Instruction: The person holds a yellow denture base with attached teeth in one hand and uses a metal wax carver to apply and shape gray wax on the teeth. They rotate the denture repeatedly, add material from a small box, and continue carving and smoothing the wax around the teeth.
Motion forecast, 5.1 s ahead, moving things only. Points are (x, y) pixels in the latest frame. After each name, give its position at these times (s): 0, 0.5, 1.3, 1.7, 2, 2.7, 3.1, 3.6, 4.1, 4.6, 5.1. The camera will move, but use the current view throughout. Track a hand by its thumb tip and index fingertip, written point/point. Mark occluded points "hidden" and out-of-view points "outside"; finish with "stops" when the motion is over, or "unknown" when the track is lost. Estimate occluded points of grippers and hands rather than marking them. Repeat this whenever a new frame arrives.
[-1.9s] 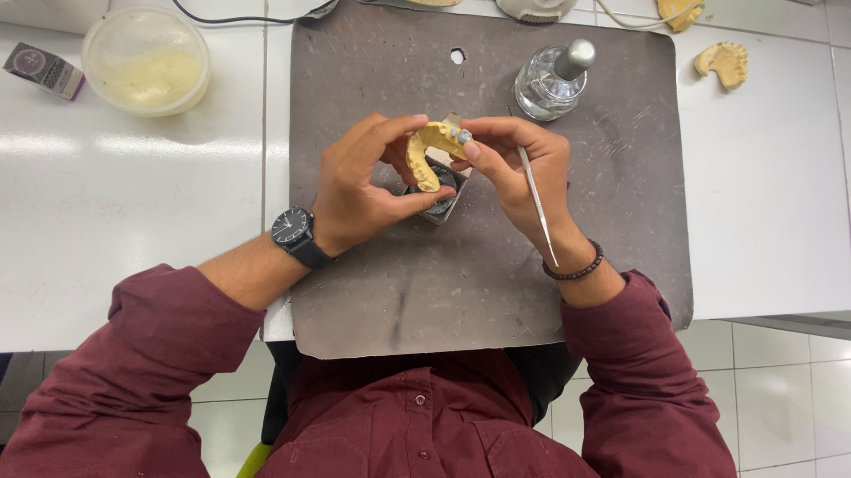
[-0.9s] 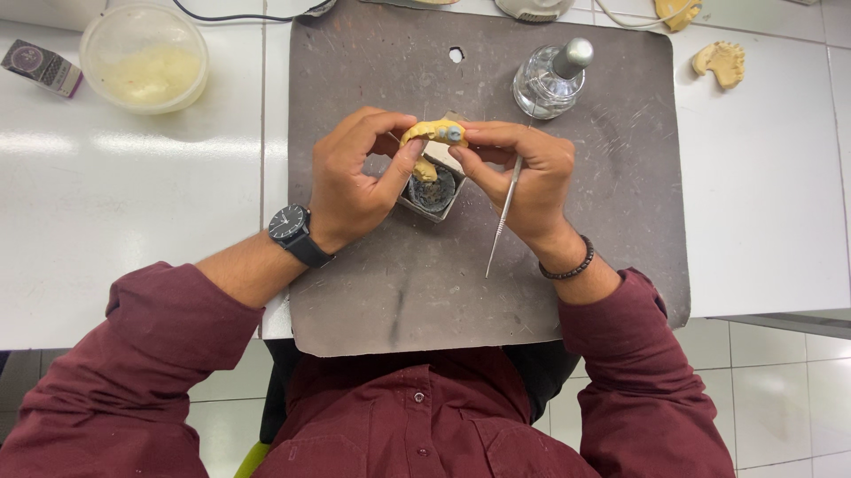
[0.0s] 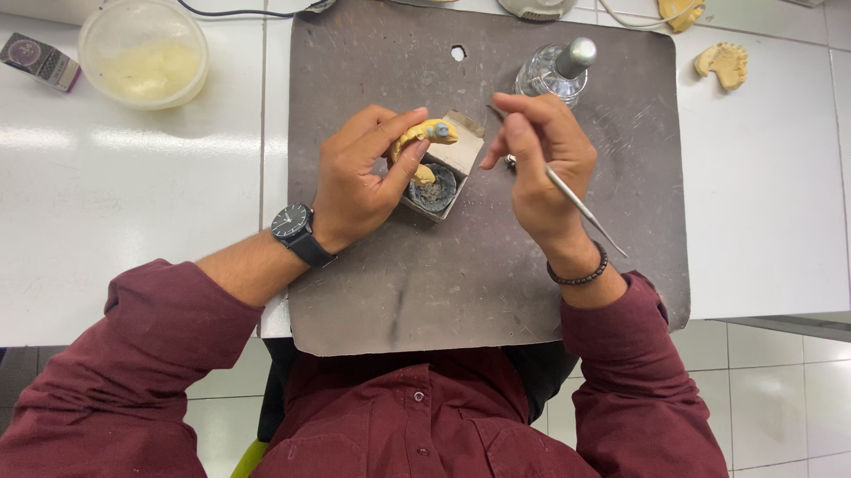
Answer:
metal wax carver: (558, 183) (546, 183) (565, 185) (552, 183) (536, 184) (512, 215) (511, 216) (511, 220) (510, 222) (510, 223) (560, 199)
right hand: (513, 119)/(499, 105) (473, 141)/(484, 130) (525, 140)/(484, 114) (490, 135)/(476, 142) (464, 147)/(472, 135) (450, 160)/(470, 163) (450, 161)/(469, 167) (450, 165)/(468, 169) (450, 165)/(470, 169) (451, 167)/(471, 174) (496, 141)/(518, 142)

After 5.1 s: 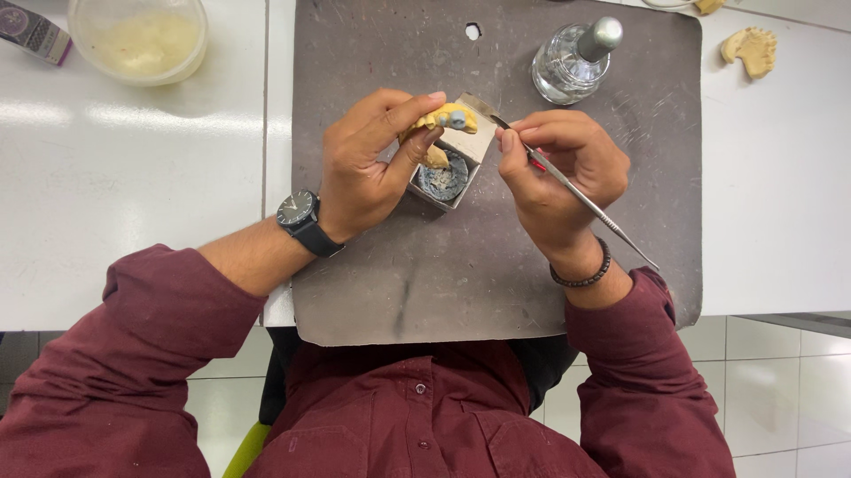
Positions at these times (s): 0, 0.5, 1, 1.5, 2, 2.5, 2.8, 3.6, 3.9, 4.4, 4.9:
yellow dental model with gray wax teeth: (440, 125) (445, 124) (442, 116) (442, 118) (439, 125) (439, 127) (440, 121) (425, 141) (428, 130) stops
metal wax carver: (574, 191) (548, 205) (559, 194) (546, 199) (536, 205) (527, 210) (562, 197) (548, 166) (546, 168) (540, 192) (541, 190)
left hand: (437, 133)/(444, 95) (439, 133)/(448, 97) (435, 125)/(445, 89) (431, 126)/(443, 94) (435, 132)/(448, 104) (433, 132)/(448, 102) (433, 124)/(446, 96) (447, 170)/(426, 114) (457, 161)/(432, 106) (454, 142)/(441, 105) (456, 144)/(437, 106)
right hand: (509, 128)/(533, 129) (486, 149)/(510, 152) (500, 136)/(523, 135) (481, 144)/(498, 142) (469, 149)/(490, 150) (466, 150)/(484, 154) (500, 133)/(520, 131) (492, 123)/(490, 111) (482, 133)/(484, 122) (471, 143)/(487, 143) (478, 139)/(494, 136)

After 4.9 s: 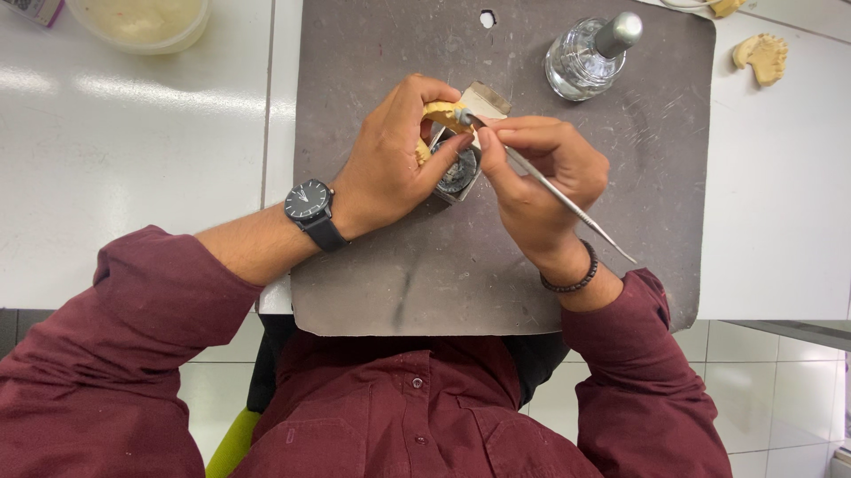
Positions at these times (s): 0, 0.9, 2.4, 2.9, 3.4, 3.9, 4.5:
metal wax carver: (551, 187) (553, 185) (572, 186) (537, 203) (532, 199) (531, 199) (525, 203)
left hand: (464, 136)/(448, 95) (457, 153)/(449, 112) (475, 147)/(443, 97) (466, 139)/(435, 102) (471, 163)/(446, 100) (468, 166)/(443, 100) (463, 166)/(443, 104)
right hand: (488, 131)/(506, 129) (472, 145)/(490, 146) (502, 132)/(522, 134) (472, 148)/(495, 152) (474, 137)/(492, 144) stops

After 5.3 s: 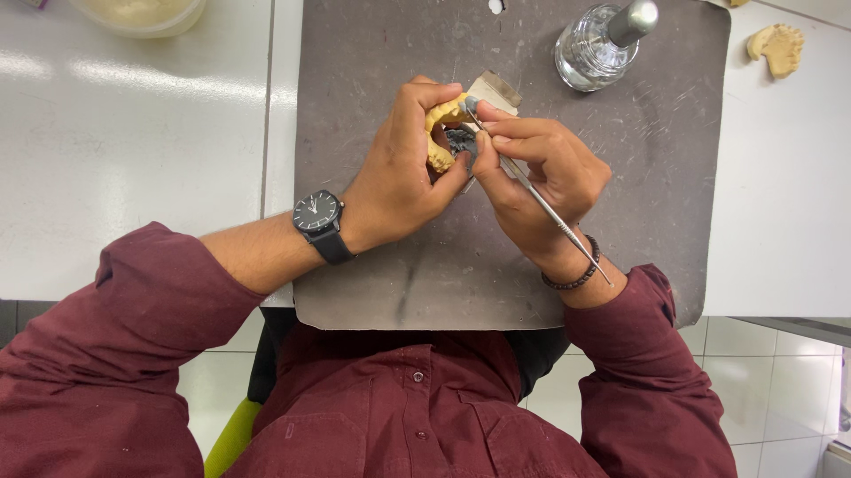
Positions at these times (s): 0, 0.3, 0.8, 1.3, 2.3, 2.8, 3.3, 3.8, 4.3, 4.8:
metal wax carver: (540, 198) (533, 198) (532, 202) (529, 203) (530, 208) stops
left hand: (474, 155)/(453, 90) (473, 156)/(454, 89) (470, 156)/(452, 92) (470, 158)/(449, 94) (466, 162)/(449, 95) stops
right hand: (478, 134)/(497, 140) (477, 135)/(495, 146) (478, 135)/(499, 144) (475, 137)/(497, 148) (472, 144)/(496, 156) (471, 146)/(498, 158) stops

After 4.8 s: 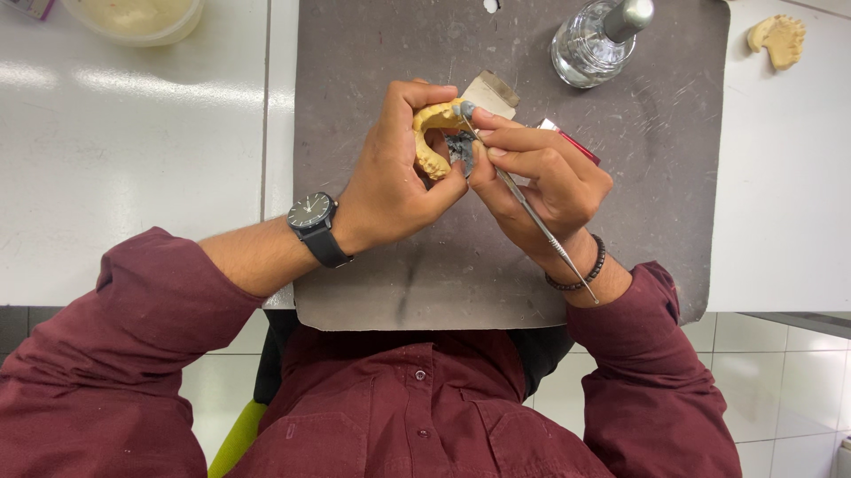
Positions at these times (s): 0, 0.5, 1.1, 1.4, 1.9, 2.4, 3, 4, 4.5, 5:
yellow dental model with gray wax teeth: (432, 125) (431, 125) (438, 123) (434, 127) (429, 108) (426, 118) (429, 131) (425, 96) (427, 102) (428, 113)
metal wax carver: (528, 208) (528, 209) (590, 190) (595, 167) (610, 169) (564, 173) (534, 209) (588, 186) (619, 180) (560, 165)
left hand: (465, 166)/(448, 95) (464, 165)/(445, 101) (457, 172)/(458, 101) (448, 164)/(454, 111) (461, 138)/(446, 85) (467, 131)/(454, 95) (462, 134)/(454, 103) (464, 123)/(449, 77) (458, 128)/(446, 83) (470, 138)/(459, 97)
right hand: (470, 150)/(498, 156) (470, 150)/(497, 159) (531, 118)/(551, 124) (534, 111)/(536, 81) (573, 113)/(514, 113) (496, 118)/(503, 105) (470, 143)/(494, 148) (535, 112)/(549, 110) (571, 131)/(520, 105) (487, 126)/(496, 109)

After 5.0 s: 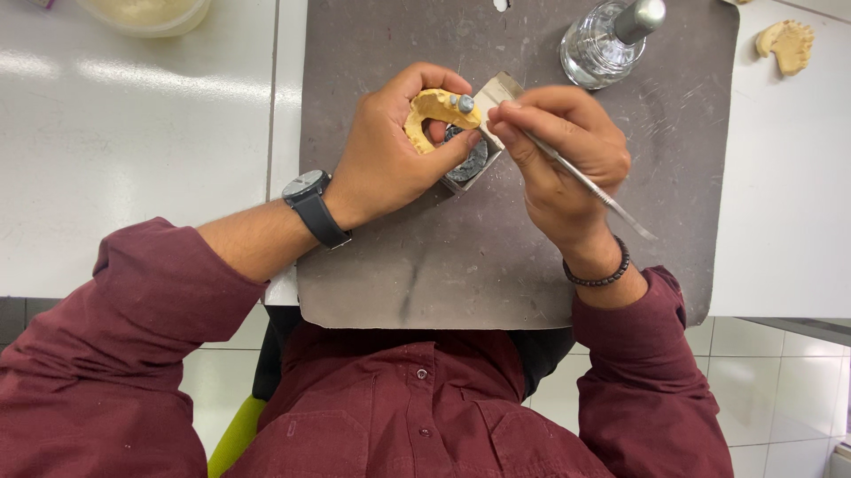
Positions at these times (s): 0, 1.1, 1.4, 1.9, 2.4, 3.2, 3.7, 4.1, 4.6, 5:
metal wax carver: (568, 166) (561, 182) (560, 179) (551, 186) (546, 186) (543, 188) (543, 190) (543, 193) (550, 195) (539, 197)
left hand: (477, 137)/(466, 95) (474, 145)/(466, 109) stops
right hand: (495, 125)/(505, 108) (484, 135)/(503, 139) (483, 134)/(501, 137) (477, 140)/(496, 140) stops

